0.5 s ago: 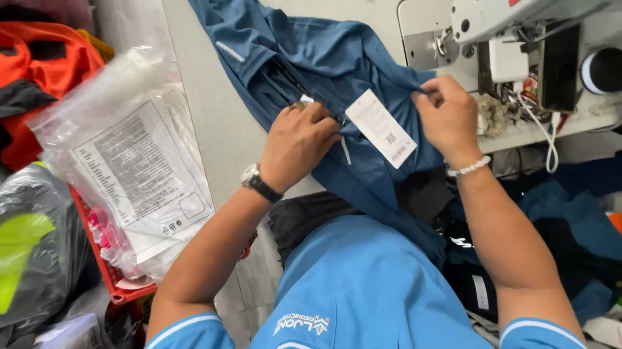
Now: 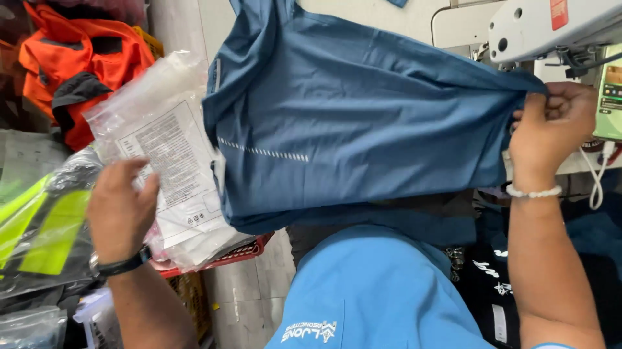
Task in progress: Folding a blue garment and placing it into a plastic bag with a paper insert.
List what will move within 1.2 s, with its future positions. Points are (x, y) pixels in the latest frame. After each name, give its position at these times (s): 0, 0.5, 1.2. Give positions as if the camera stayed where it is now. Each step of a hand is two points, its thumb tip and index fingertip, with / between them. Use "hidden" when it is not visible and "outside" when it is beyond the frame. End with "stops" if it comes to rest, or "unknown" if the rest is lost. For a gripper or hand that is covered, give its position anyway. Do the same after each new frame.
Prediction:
blue long-sleeved garment: (355, 126) (357, 114) (325, 106)
left hand: (159, 176)/(150, 162) (358, 81)/(346, 18) (235, 162)/(231, 155)
right hand: (540, 94)/(540, 96) (393, 142)/(406, 97) (365, 122)/(365, 73)

